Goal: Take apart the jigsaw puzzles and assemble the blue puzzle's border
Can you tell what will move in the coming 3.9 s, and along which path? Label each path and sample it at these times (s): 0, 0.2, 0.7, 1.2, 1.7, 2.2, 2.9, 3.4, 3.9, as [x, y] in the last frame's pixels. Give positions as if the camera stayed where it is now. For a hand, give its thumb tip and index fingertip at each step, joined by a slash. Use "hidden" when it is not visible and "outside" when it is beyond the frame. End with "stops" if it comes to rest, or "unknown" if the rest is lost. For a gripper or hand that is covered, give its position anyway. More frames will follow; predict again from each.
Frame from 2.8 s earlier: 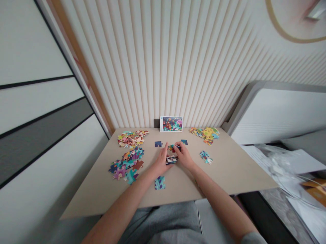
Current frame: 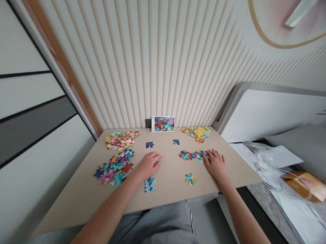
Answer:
left hand: [160, 162]/[164, 159] [158, 160]/[162, 155] [151, 154]/[154, 150] [148, 156]/[151, 150] stops
right hand: [206, 157]/[207, 152] [204, 157]/[204, 151] [213, 156]/[216, 153] [212, 158]/[211, 153] [205, 160]/[203, 156] [205, 160]/[203, 156] [204, 158]/[201, 156] [184, 162]/[181, 158] [197, 156]/[197, 153]

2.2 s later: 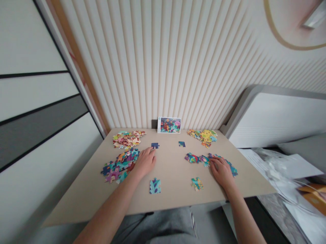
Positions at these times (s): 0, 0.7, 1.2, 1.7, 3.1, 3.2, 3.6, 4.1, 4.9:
stack of blue puzzle pieces: [210, 160] [211, 159] [212, 159] [212, 160] [218, 161] stops
yellow and teal corner puzzle piece: [197, 184] [197, 184] [197, 184] [197, 184] [197, 184] [197, 184] [196, 186] [195, 178] [193, 176]
orange, yellow and teal puzzle piece: hidden hidden hidden hidden [186, 160] [185, 160] [184, 163] [186, 176] [188, 176]
left hand: [154, 157]/[156, 151] [154, 157]/[155, 149] [154, 157]/[155, 150] [154, 157]/[156, 150] [155, 156]/[157, 149] [158, 157]/[160, 151] [178, 174]/[183, 169] [181, 189]/[185, 186] [180, 193]/[186, 187]
right hand: [212, 164]/[210, 161] [211, 163]/[208, 160] [190, 166]/[187, 161] [204, 160]/[204, 157] [192, 166]/[189, 165] [192, 167]/[188, 167] [199, 194]/[196, 180] [201, 184]/[196, 176] [199, 183]/[189, 178]

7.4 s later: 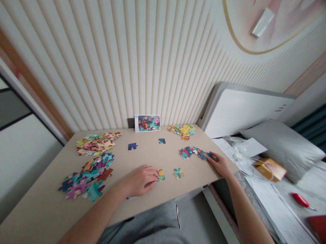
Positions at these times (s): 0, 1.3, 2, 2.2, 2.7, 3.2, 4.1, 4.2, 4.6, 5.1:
right hand: [209, 157]/[210, 152] [209, 156]/[211, 153] [212, 149]/[212, 148] [205, 155]/[206, 153] [210, 155]/[208, 152] [201, 160]/[201, 155] [199, 158]/[199, 149] [197, 157]/[197, 148] [199, 151]/[199, 146] [198, 150]/[198, 145]

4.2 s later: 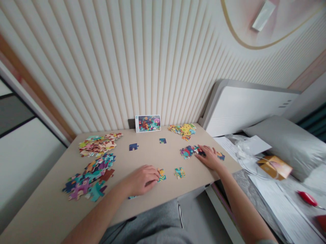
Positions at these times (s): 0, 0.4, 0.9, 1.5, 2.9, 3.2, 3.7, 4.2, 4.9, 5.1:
stack of blue puzzle pieces: [196, 150] [196, 150] [196, 150] [197, 150] [203, 149] stops
white and teal puzzle piece: hidden hidden hidden hidden hidden hidden [185, 155] [183, 155] [168, 177] [169, 179]
left hand: [156, 182]/[160, 183] [156, 182]/[160, 183] [156, 182]/[160, 183] [157, 182]/[160, 183] [156, 182]/[160, 183] [156, 182]/[160, 184] [157, 182]/[160, 183] [156, 183]/[159, 184] [155, 184]/[158, 183] [159, 183]/[165, 177]
right hand: [198, 156]/[198, 147] [200, 150]/[200, 145] [199, 149]/[199, 144] [193, 156]/[194, 152] [189, 156]/[184, 148] [185, 152]/[185, 146] [193, 146]/[193, 147] [185, 156]/[186, 153] [175, 171]/[172, 166] [180, 179]/[176, 169]

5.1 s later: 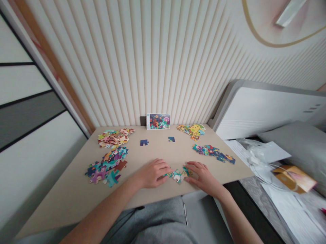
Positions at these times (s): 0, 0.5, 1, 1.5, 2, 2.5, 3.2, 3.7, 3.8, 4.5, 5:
white and teal puzzle piece: [177, 176] [181, 173] stops
left hand: [168, 179]/[174, 174] [182, 187]/[181, 180] [177, 183]/[184, 179] [174, 183]/[183, 179] [171, 192]/[175, 181] [164, 191]/[169, 183] stops
right hand: [187, 178]/[184, 167] [195, 175]/[189, 168] [195, 174]/[186, 171] [195, 176]/[186, 174] [191, 179]/[185, 172] [188, 177]/[183, 171] [198, 165]/[194, 161] [205, 158]/[202, 153] [207, 158]/[204, 153] [209, 158]/[206, 155] [208, 159]/[202, 154]

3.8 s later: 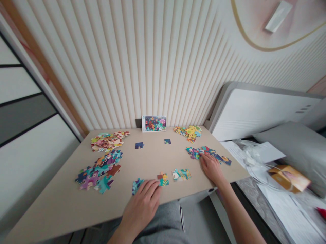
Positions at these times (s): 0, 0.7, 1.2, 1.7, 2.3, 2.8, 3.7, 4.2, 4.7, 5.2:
stack of blue puzzle pieces: [208, 153] [208, 153] [208, 153] [201, 152] [207, 154] stops
yellow and teal corner puzzle piece: [185, 174] [185, 174] [185, 174] [185, 174] [185, 174] [182, 172] [180, 171] [180, 171] [179, 172] [178, 173]
orange, yellow and teal puzzle piece: [163, 180] [163, 180] [163, 180] [163, 180] [158, 176] stops
purple and teal puzzle piece: hidden hidden hidden [194, 156] [183, 163] [170, 172] [169, 175] [170, 175] [170, 175] [168, 177]
left hand: [158, 196]/[163, 188] [158, 196]/[163, 188] [158, 196]/[163, 188] [158, 196]/[163, 189] [157, 194]/[160, 186] [160, 195]/[163, 184] [171, 190]/[174, 182] [169, 191]/[173, 183] [169, 191]/[173, 183] [159, 193]/[163, 184]
right hand: [203, 159]/[200, 154] [205, 160]/[203, 157] [204, 161]/[198, 155] [203, 154]/[199, 149] [184, 158]/[187, 161] [180, 175]/[179, 168] [184, 178]/[178, 172] [183, 178]/[175, 174] [181, 179]/[176, 177] [179, 183]/[174, 177]

